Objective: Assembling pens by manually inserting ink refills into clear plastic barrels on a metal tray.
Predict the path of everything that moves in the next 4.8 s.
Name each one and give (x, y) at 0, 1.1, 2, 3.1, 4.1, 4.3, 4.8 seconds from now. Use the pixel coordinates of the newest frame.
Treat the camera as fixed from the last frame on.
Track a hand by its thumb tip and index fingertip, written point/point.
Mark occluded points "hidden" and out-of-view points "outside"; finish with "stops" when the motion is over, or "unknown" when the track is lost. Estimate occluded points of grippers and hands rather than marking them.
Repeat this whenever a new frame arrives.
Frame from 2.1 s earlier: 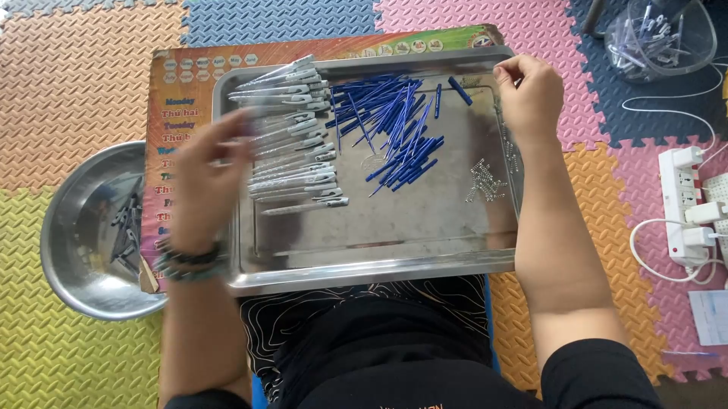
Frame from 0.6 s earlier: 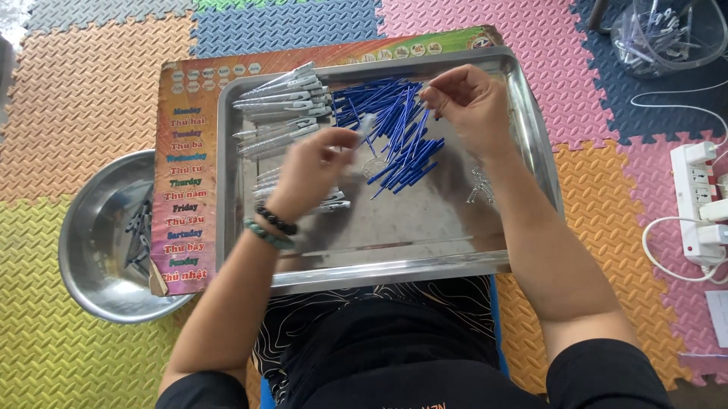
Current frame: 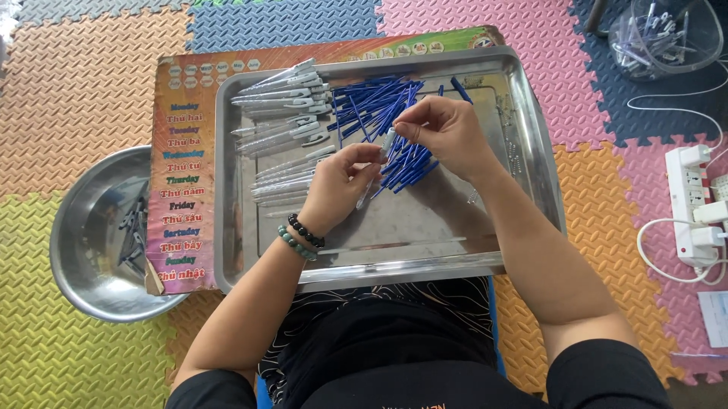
thin blue ink refill: hidden (442, 76) (378, 172) hidden hidden hidden hidden
short blue pen plunger: (440, 93) hidden hidden (408, 108) (401, 124) (397, 128) hidden
left hand: (374, 169)/(382, 149) (381, 183)/(389, 149) (379, 180)/(386, 145) (382, 188)/(388, 147) (372, 180)/(381, 153) (372, 181)/(382, 153) (367, 176)/(377, 150)
right hand: (396, 127)/(400, 123) (437, 84)/(463, 36) (417, 101)/(408, 94) (410, 108)/(415, 91) (409, 114)/(407, 111) (403, 121)/(398, 119) (402, 128)/(396, 132)

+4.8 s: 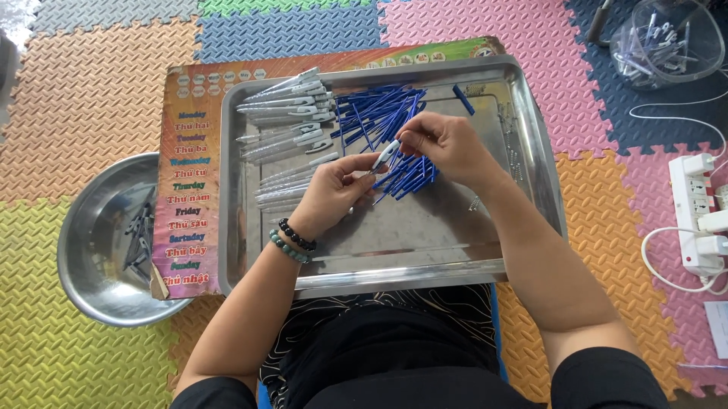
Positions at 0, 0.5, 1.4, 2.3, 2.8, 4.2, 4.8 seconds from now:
clear pen barrel with white clip: (373, 170) (374, 171) (379, 172) (381, 173) (380, 172) (381, 168) (225, 134)
left hand: (371, 181)/(381, 156) (371, 183)/(379, 158) (373, 186)/(383, 162) (375, 187)/(386, 163) (375, 183)/(384, 161) (375, 182)/(384, 157) (229, 151)/(226, 119)
right hand: (405, 134)/(399, 139) (401, 139)/(398, 149) (399, 133)/(411, 160) (400, 128)/(421, 169) (403, 124)/(414, 166) (405, 127)/(408, 142) (510, 84)/(509, 83)

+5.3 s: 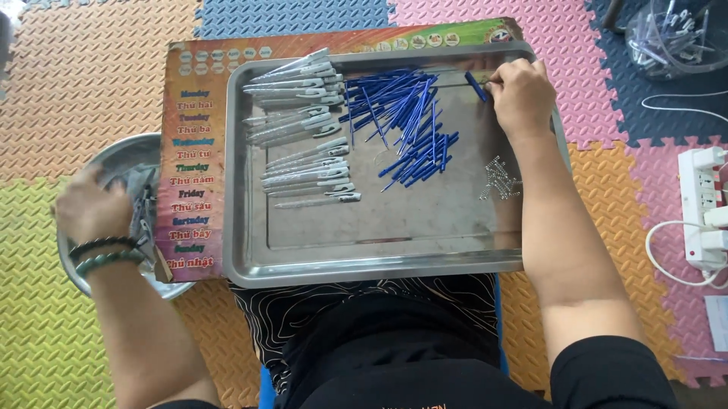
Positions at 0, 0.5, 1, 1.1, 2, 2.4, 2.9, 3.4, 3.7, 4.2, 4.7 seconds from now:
clear pen barrel with white clip: hidden (306, 127) (336, 112) (373, 119) (389, 146) (387, 151) (395, 161) (395, 157) (392, 154) (391, 150) (395, 157)
thin blue ink refill: hidden hidden hidden hidden hidden (436, 117) (459, 74) (408, 128) (393, 151) hidden hidden
short blue pen plunger: hidden hidden hidden hidden hidden hidden (471, 150) (471, 150) (471, 150) (468, 125) (424, 115)
small metal spring: hidden (498, 68) (449, 76) (446, 76) hidden hidden hidden hidden hidden hidden hidden
left hand: (117, 190)/(102, 171) (302, 138)/(308, 123) (330, 122)/(338, 114) (378, 138)/(383, 109) (391, 160)/(392, 129) (392, 165)/(391, 134) (397, 174)/(399, 144) (398, 171)/(401, 139) (394, 166)/(396, 132) (397, 159)/(393, 129) (400, 163)/(399, 135)
right hand: (494, 82)/(495, 81) (498, 80)/(496, 60) (453, 86)/(459, 73) (449, 84)/(457, 73) (430, 103)/(426, 101) (433, 119)/(433, 93) (462, 71)/(483, 35) (417, 117)/(427, 85) (452, 107)/(443, 98) (474, 136)/(466, 120) (427, 117)/(409, 98)

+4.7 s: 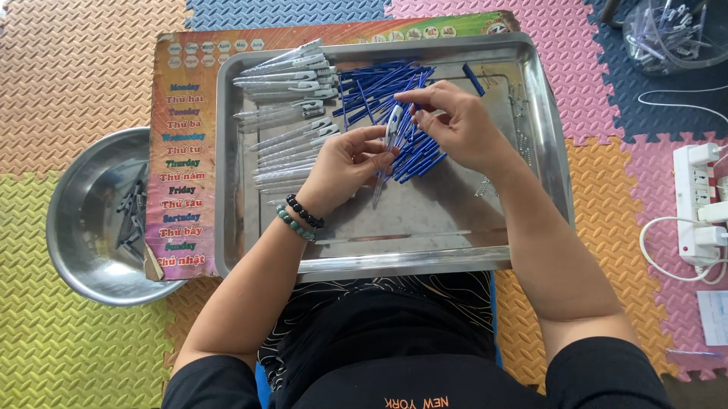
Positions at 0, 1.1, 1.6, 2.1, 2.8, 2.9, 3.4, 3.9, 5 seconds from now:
clear pen barrel with white clip: (387, 153) (390, 155) (394, 159) (391, 154) (386, 144) stops
left hand: (391, 159)/(390, 131) (394, 158)/(399, 138) (397, 168)/(403, 147) (394, 164)/(399, 141) (389, 153)/(393, 129) (390, 153)/(394, 129) (389, 152)/(395, 129) (380, 145)/(387, 127) (383, 150)/(393, 128)
right hand: (418, 112)/(400, 92) (415, 112)/(403, 110) (437, 86)/(450, 75) (425, 94)/(439, 88) (433, 87)/(435, 80) (434, 88)/(432, 76) (428, 94)/(429, 83) (419, 103)/(413, 103) (416, 96)/(420, 122)

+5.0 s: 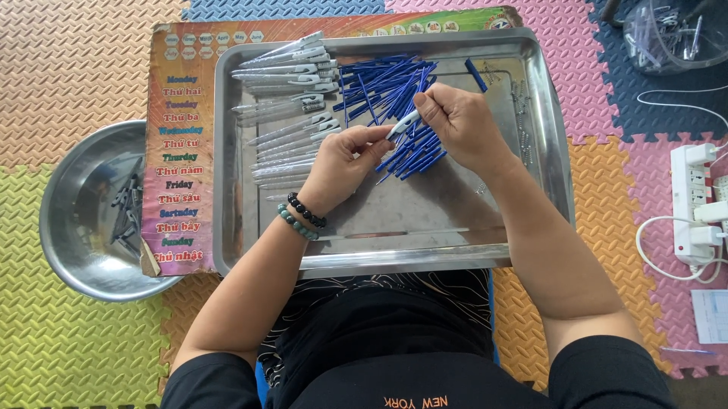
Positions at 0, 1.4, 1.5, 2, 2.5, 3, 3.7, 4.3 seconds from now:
clear pen barrel with white clip: (390, 136) (116, 189) hidden hidden hidden hidden hidden hidden
clear pen barrel with white clip: hidden hidden hidden (298, 127) (394, 138) (395, 147) (387, 143) (390, 154)
thin blue ink refill: hidden hidden hidden hidden hidden hidden (422, 106) (454, 59)
small metal spring: hidden hidden hidden (484, 72) (443, 76) (415, 105) hidden hidden
left hand: (384, 147)/(394, 125) (89, 180)/(70, 159) (129, 138)/(121, 119) (294, 135)/(295, 127) (392, 152)/(400, 124) (391, 163)/(401, 136) (387, 155)/(394, 123) (388, 164)/(403, 133)
right hand: (419, 93)/(422, 119) (482, 77)/(484, 68) (487, 80)/(486, 60) (486, 81)/(484, 69) (444, 86)/(445, 72) (422, 102)/(426, 91) (429, 91)/(427, 79) (446, 73)/(478, 16)

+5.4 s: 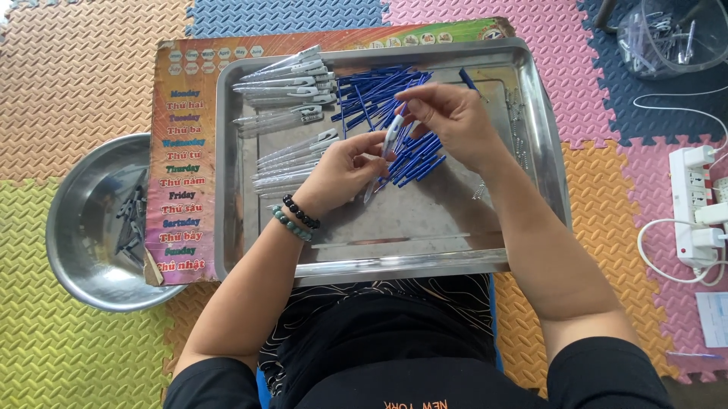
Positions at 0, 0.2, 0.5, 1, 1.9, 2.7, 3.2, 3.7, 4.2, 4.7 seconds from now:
clear pen barrel with white clip: (384, 156) (380, 145) (378, 144) (380, 151) (384, 154) (379, 148) (372, 144) (374, 145) stops
short blue pen plunger: (469, 81) (468, 80) (467, 79) (452, 78) (416, 95) (413, 103) (408, 110) hidden hidden hidden
left hand: (381, 166)/(390, 132) (377, 158)/(386, 122) (378, 156)/(385, 120) (379, 160)/(387, 127) (383, 167)/(392, 135) (375, 153)/(385, 126) (370, 146)/(380, 124) (371, 149)/(381, 127) stops
right hand: (412, 103)/(402, 96) (460, 63)/(459, 50) (473, 84)/(477, 78) (458, 89)/(458, 75) (414, 106)/(420, 72) (422, 91)/(420, 84) (419, 103)/(412, 101) (407, 113)/(401, 114) (408, 107)/(407, 126) (411, 100)/(412, 130)

